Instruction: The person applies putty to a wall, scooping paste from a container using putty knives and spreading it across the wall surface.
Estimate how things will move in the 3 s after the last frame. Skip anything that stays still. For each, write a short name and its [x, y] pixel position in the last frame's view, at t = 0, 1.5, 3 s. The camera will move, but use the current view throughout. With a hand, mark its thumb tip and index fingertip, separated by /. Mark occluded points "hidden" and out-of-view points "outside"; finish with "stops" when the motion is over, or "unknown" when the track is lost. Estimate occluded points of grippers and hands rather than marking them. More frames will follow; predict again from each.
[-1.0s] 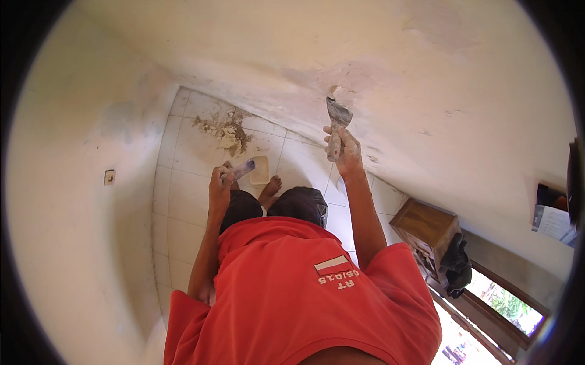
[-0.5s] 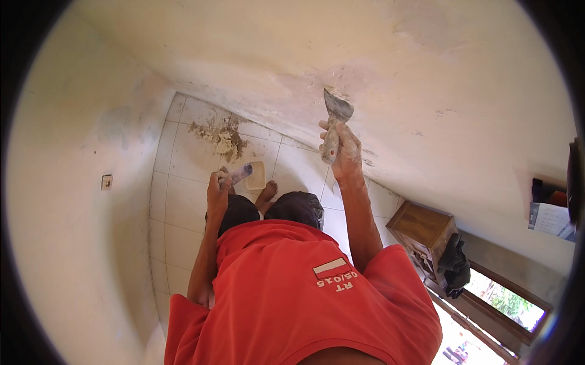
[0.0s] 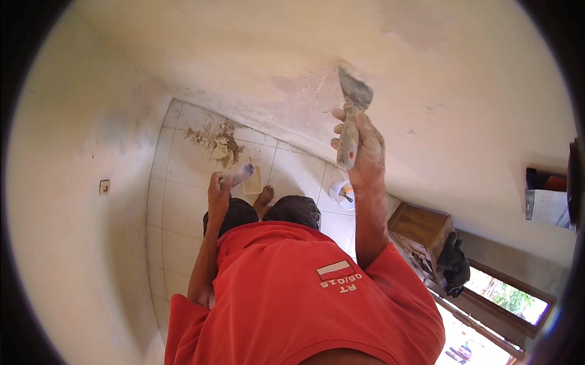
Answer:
wide putty knife with gray handle: [352, 114] [316, 177] [331, 123]
narrow rectangular putty knife: [237, 177] [277, 128] [191, 142]
left hand: [229, 180]/[226, 177] [254, 140]/[268, 141] [185, 139]/[185, 139]
right hand: [363, 116]/[349, 111] [327, 185]/[316, 193] [338, 121]/[330, 122]

